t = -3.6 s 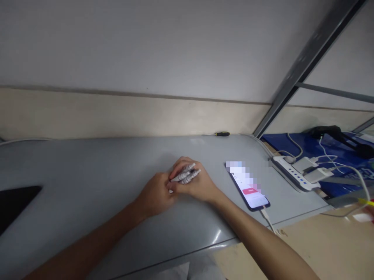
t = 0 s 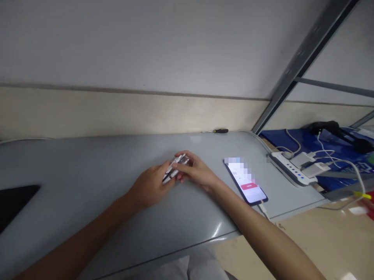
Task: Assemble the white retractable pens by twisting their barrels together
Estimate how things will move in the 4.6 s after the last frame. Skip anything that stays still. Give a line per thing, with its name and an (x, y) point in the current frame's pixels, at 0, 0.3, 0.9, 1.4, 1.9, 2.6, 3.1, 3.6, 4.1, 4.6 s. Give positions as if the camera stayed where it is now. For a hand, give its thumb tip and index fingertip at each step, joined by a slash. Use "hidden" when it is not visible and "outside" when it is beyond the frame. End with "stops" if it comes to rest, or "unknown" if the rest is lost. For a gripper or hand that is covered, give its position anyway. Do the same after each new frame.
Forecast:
bunch of white retractable pens: (174, 170) (169, 169) (162, 168) (161, 176) (158, 179) (155, 186) (154, 186) (151, 193) stops
white retractable pen with grey grip: hidden hidden (182, 170) (184, 170) (188, 171) (182, 186) (186, 169) (178, 160) (173, 159) (173, 159)
white retractable pen with grey grip: hidden hidden hidden hidden (168, 181) (162, 183) stops
left hand: (177, 177)/(173, 177) (176, 170)/(173, 174) (167, 170)/(165, 171) (168, 171)/(165, 158) (166, 168)/(166, 160) (167, 166)/(167, 162) (163, 167)/(163, 160) (174, 169)/(174, 165) (163, 162)/(165, 162) (160, 161)/(159, 170)
right hand: (173, 165)/(176, 157) (176, 163)/(177, 156) (183, 153)/(186, 154) (182, 153)/(184, 155) (181, 154)/(183, 156) (171, 172)/(170, 174) (185, 152)/(188, 153) (191, 150)/(190, 147) (185, 157)/(186, 166) (183, 159)/(181, 160)

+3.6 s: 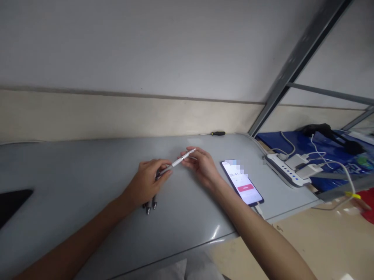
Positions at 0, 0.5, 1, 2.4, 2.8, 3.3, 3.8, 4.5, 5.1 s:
left hand: (172, 171)/(172, 167) (160, 165)/(163, 165) (157, 164)/(156, 173) (163, 167)/(164, 170) (164, 168)/(167, 169) (158, 165)/(164, 163) (164, 168)/(167, 168) stops
right hand: (189, 153)/(188, 150) (183, 159)/(183, 169) (181, 162)/(178, 163) (183, 161)/(184, 169) (183, 167)/(181, 168) (195, 162)/(189, 160) (182, 167)/(178, 164) (182, 168)/(183, 166) (184, 160)/(188, 170)

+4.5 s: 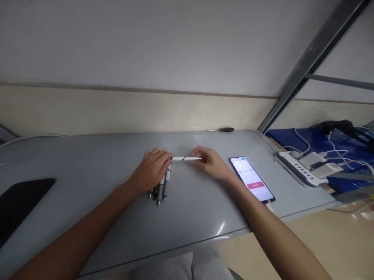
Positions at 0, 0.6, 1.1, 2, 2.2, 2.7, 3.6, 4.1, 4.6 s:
white retractable pen with grey grip: (180, 159) (180, 158) (180, 159) (186, 154) (207, 157) (211, 160) (211, 158) (204, 166) (204, 159)
left hand: (172, 161)/(174, 162) (171, 161)/(174, 162) (171, 161)/(174, 163) (173, 162)/(176, 163) (174, 163)/(175, 163) (170, 168)/(173, 160) stops
right hand: (190, 162)/(191, 161) (192, 155)/(196, 165) (190, 159)/(193, 164) (193, 149)/(194, 155) (204, 141)/(200, 142) (206, 141)/(206, 136) (207, 141)/(207, 137) (195, 149)/(194, 148) (201, 158)/(200, 157)

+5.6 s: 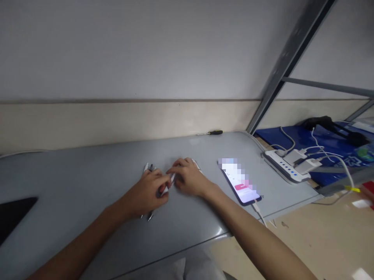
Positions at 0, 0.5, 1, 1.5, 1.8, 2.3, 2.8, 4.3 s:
white retractable pen with grey grip: (168, 184) (167, 168) (164, 168) (167, 169) (167, 169) (168, 168) (170, 161) (165, 166)
left hand: (163, 192)/(166, 192) (160, 171)/(161, 172) (156, 170)/(153, 179) (159, 171)/(160, 173) (159, 171)/(160, 174) (160, 171)/(164, 171) (154, 166)/(159, 165) (158, 169)/(162, 171)
right hand: (177, 180)/(166, 174) (176, 168)/(177, 172) (175, 167)/(171, 167) (176, 167)/(178, 172) (177, 168)/(179, 171) (182, 167)/(179, 168) (191, 159)/(186, 159) (175, 171)/(175, 165)

